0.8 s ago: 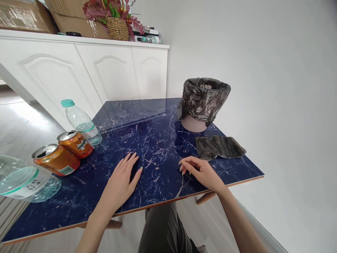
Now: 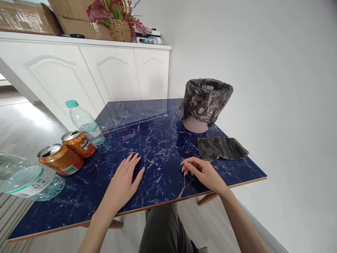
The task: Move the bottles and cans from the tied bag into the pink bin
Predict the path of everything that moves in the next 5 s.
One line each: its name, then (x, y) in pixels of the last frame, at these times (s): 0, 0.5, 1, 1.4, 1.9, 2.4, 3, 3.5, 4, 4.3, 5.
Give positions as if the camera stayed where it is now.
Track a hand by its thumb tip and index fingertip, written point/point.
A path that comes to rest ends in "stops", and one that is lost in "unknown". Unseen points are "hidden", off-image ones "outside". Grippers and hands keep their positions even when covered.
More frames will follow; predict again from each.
pink bin with black liner: (204, 105) (204, 105) (200, 106) (188, 111) (166, 138) (169, 138) stops
clear plastic bottle with teal cap: (29, 180) (29, 180) (29, 180) (29, 180) (29, 180) (29, 180) (47, 148) (111, 32) (149, 119) stops
clear plastic bottle with teal cap: (86, 124) (86, 124) (86, 124) (86, 124) (86, 124) (86, 124) (86, 124) (86, 124) (86, 124) (86, 124) (92, 17)
right hand: (185, 163)/(182, 166) (188, 156)/(184, 154) (203, 99)/(211, 90) (192, 103)/(203, 99) (183, 140)/(188, 125) (200, 161)/(205, 146) (201, 159)/(198, 158) stops

